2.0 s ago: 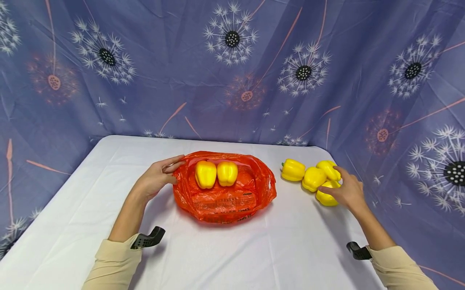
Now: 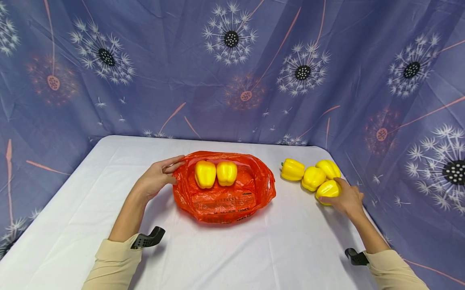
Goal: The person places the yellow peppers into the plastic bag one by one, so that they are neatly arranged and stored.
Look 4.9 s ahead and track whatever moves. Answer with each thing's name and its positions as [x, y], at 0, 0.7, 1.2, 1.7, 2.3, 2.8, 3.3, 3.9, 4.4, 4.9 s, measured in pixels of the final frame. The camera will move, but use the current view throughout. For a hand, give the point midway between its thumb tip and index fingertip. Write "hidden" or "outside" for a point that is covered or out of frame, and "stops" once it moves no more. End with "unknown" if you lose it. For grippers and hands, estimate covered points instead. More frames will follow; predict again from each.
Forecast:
yellow bell pepper: [328, 193] [333, 188] [332, 186] [329, 181] [321, 176] [310, 171] [296, 167] [280, 164] [268, 165] [258, 166]
right hand: [331, 190] [335, 186] [334, 183] [330, 178] [321, 175] [309, 170] [296, 166] [279, 163] [267, 164] [258, 166]

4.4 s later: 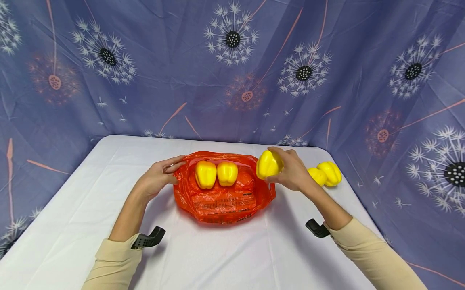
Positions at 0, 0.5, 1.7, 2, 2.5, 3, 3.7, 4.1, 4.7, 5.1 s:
yellow bell pepper: [269, 165] [259, 167] [248, 176] [248, 176] [247, 176] [246, 177] [246, 177] stops
right hand: [268, 165] [258, 167] [247, 177] stops

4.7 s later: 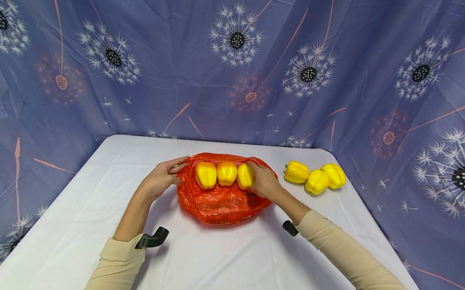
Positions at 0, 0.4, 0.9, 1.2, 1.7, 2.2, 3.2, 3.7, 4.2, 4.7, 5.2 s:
right hand: [247, 176] [248, 176] [248, 177] [247, 176] [245, 176] [245, 176] [248, 174] [248, 175] [250, 170] [264, 167] [285, 167]

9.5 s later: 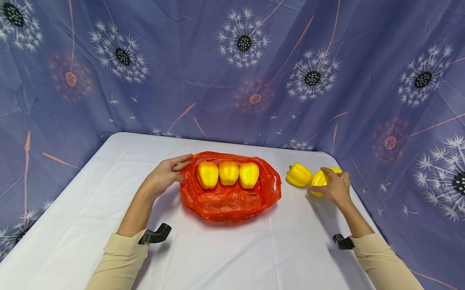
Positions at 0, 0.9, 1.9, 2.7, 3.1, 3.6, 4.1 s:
yellow bell pepper: [320, 183] [318, 175] [294, 169] [271, 169] [259, 170] [248, 174] [239, 182]
right hand: [319, 179] [316, 171] [290, 165] [266, 166] [253, 169] [241, 174] [232, 182]

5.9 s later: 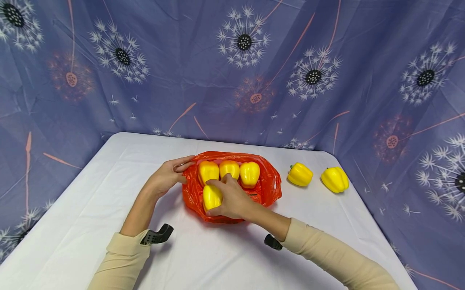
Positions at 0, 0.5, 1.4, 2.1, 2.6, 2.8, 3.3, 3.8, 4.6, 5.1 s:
right hand: [205, 201] [204, 201] [204, 201] [208, 196] [220, 190] [224, 187] [236, 182] [258, 174] [288, 163] [295, 166]

